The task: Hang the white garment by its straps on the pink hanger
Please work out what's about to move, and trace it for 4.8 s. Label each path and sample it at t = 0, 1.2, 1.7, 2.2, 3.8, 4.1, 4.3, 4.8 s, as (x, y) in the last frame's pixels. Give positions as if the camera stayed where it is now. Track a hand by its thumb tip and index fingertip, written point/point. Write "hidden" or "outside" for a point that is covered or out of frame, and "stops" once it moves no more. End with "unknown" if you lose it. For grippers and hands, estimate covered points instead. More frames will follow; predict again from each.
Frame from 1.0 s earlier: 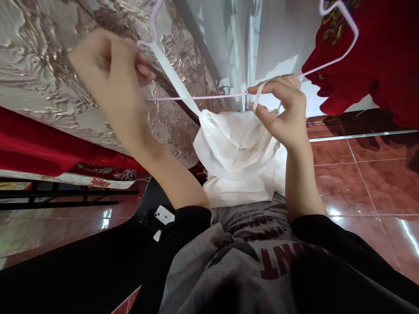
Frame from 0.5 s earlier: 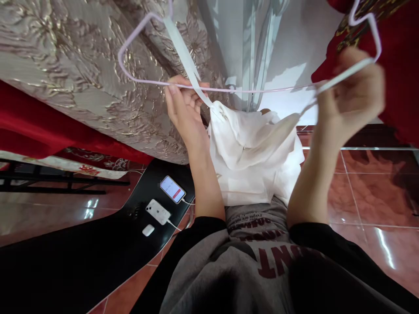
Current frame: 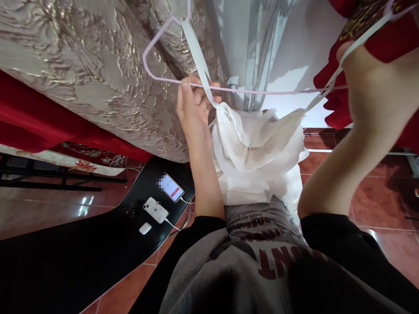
pink clothes hanger: (265, 92) (265, 91) (269, 93) (276, 91) (271, 94) (276, 91) (265, 84) (271, 91)
white strappy garment: (255, 155) (257, 153) (259, 154) (264, 154) (265, 151) (258, 154) (251, 154) (247, 152)
left hand: (185, 84)/(200, 85) (201, 79)/(214, 82) (200, 82)/(210, 85) (215, 87)/(224, 87) (187, 81)/(202, 91) (195, 80)/(213, 89) (205, 90)/(223, 98) (121, 85)/(130, 62)

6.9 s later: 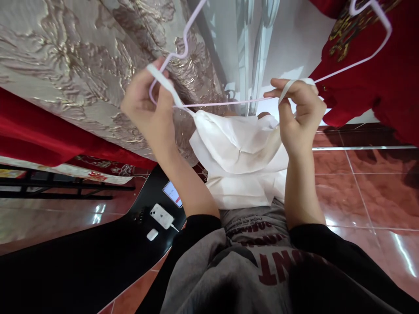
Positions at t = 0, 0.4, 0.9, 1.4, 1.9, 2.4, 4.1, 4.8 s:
white strappy garment: (241, 157) (244, 158) (255, 156) (254, 157) (244, 160) (245, 162) (250, 159) (245, 159)
left hand: (168, 81)/(164, 68) (168, 76)/(159, 69) (160, 93)/(167, 92) (173, 96)/(179, 96) (206, 110)/(216, 113) (158, 99)/(171, 91) (197, 103)/(197, 97) (123, 64)/(154, 60)
right hand: (282, 102)/(273, 86) (267, 110)/(266, 97) (368, 58)/(383, 33) unknown

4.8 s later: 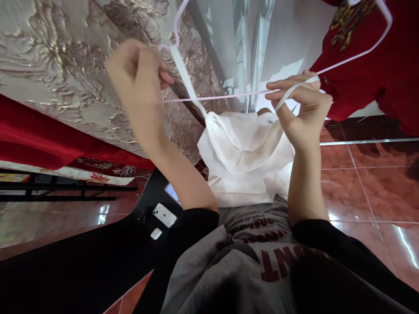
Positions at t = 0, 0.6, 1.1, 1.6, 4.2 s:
pink clothes hanger: (255, 93) (247, 95) (253, 98) (257, 81) (260, 92)
white strappy garment: (245, 157) (256, 152) (252, 155) stops
left hand: (115, 62)/(147, 57) (168, 89)/(178, 95) (173, 90)/(181, 94) (195, 97)/(202, 94) (190, 96)/(190, 94)
right hand: (272, 102)/(267, 101) (348, 63)/(365, 28) unknown

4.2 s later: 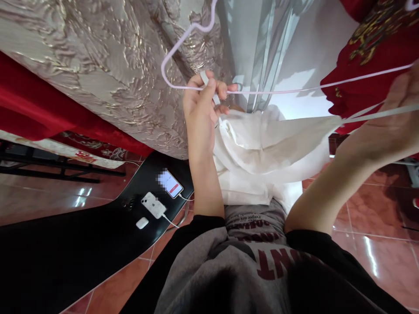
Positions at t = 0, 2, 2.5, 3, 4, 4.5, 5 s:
pink clothes hanger: (285, 92) (278, 93) (277, 96) (284, 86) (278, 88) (284, 94) (291, 89)
left hand: (211, 83)/(212, 80) (180, 67)/(202, 88) (179, 67)/(200, 87) (201, 76)/(216, 90) (203, 79)/(215, 75) (201, 79)/(211, 79) (222, 86)/(229, 85)
right hand: outside (418, 27)/(406, 39) (395, 3)/(390, 36) (323, 59)/(325, 40) (322, 99)/(343, 72) (385, 43)/outside (382, 89)/(373, 71)

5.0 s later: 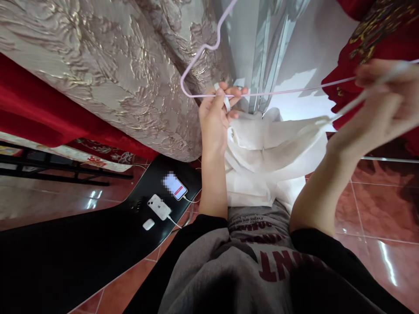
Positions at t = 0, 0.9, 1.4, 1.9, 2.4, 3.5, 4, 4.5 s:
pink clothes hanger: (288, 92) (288, 95) (282, 91) (277, 95) (278, 84) (288, 85) (279, 95) (285, 92)
white strappy garment: (270, 159) (259, 157) (266, 157) (266, 157) (263, 157) (260, 156) (262, 156) (269, 158)
left hand: (221, 91)/(227, 90) (202, 61)/(202, 60) (177, 81)/(193, 79) (172, 79)/(187, 80) (209, 87)/(212, 88) (198, 90)/(201, 80) (191, 85)/(199, 84) (196, 85)/(208, 86)
right hand: (379, 89)/(368, 72) (305, 103)/(299, 93) (371, 86)/(404, 54) (371, 50)/(373, 34) (332, 67)/outside (315, 101)/(318, 88) (358, 51)/(338, 54) unknown

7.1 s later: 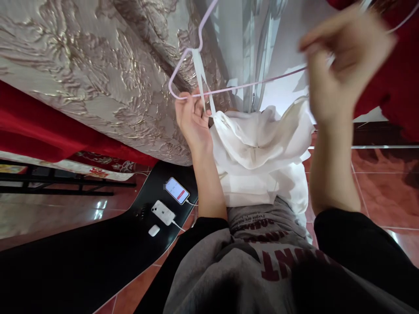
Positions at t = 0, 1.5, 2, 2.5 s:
pink clothes hanger: (275, 78) (257, 92) (265, 95) (267, 93)
left hand: (187, 98)/(189, 96) (216, 93)/(214, 97) stops
right hand: (312, 50)/(300, 47) (298, 94)/(310, 66) unknown

